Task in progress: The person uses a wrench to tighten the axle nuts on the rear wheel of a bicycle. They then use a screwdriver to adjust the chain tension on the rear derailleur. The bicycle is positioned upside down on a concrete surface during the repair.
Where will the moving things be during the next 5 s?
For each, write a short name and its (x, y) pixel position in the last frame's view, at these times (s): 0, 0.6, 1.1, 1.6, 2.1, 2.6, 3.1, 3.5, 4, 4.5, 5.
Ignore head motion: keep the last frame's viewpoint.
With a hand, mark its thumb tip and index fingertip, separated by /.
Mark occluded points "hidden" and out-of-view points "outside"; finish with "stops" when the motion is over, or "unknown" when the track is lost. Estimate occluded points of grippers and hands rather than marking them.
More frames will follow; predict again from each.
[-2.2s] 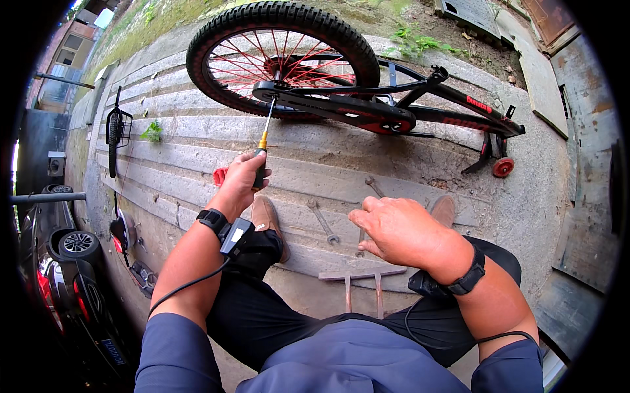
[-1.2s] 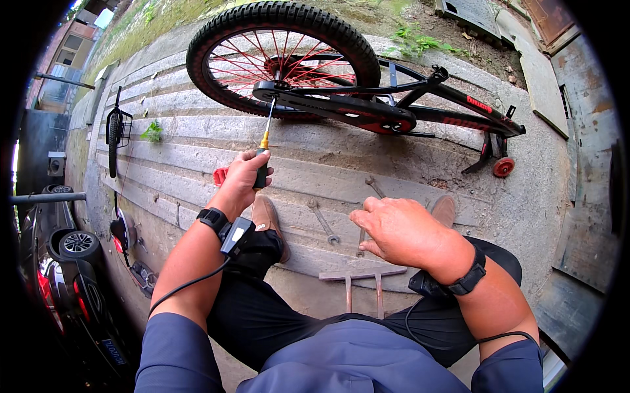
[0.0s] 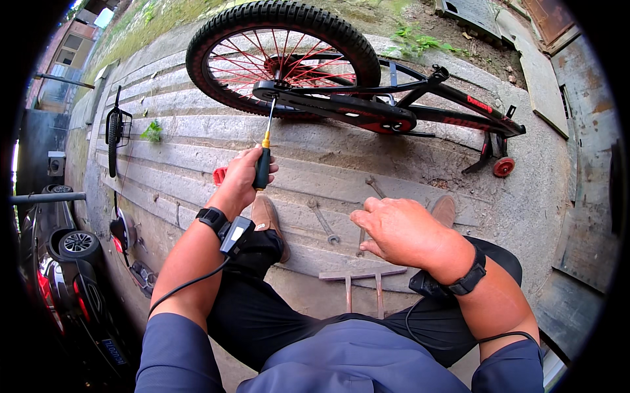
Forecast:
green and yellow screwdriver: (266, 147) (266, 147) (265, 146) (264, 147) (264, 148) (264, 148) (269, 149) (288, 159) (341, 210) (382, 219) (401, 203)
left hand: (263, 146)/(265, 150) (264, 147)/(266, 150) (263, 148)/(265, 151) (263, 148)/(265, 151) (259, 148)/(263, 151) (261, 147)/(263, 152) (265, 151)/(267, 151) (282, 163)/(285, 161) (329, 220)/(331, 207) (322, 174)/(318, 179) (324, 157)/(321, 154)
right hand: (365, 240)/(368, 224) (364, 242)/(368, 225) (368, 245)/(362, 220) (366, 240)/(369, 224) (368, 243)/(369, 226) (367, 247)/(363, 222) (367, 246)/(361, 221) (367, 244)/(368, 224) (363, 231)/(356, 204) (393, 227)/(398, 217) (415, 210)/(417, 198)

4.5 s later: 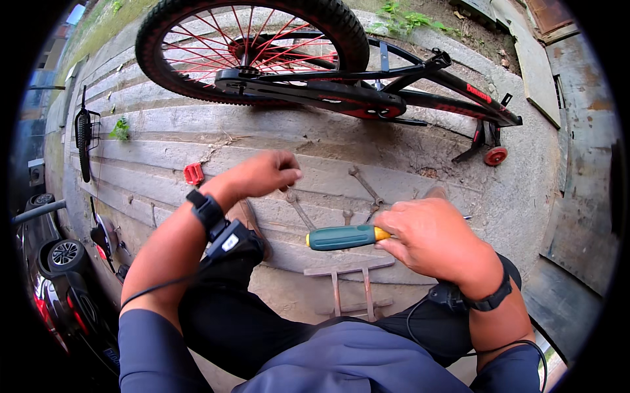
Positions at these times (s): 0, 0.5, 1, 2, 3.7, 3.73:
green and yellow screwdriver: (372, 234) (393, 214) (398, 188) (400, 196) (353, 247) (356, 247)
left hand: (301, 174)/(296, 178) (302, 145)/(298, 142) (301, 145)/(300, 143) (301, 158)/(296, 155) (151, 277)/(158, 273) (160, 273)/(167, 270)
right hand: (385, 243)/(390, 231) (409, 222)/(412, 208) (413, 197)/(411, 179) (415, 206)/(413, 187) (366, 260)/(366, 252) (368, 260)/(369, 251)

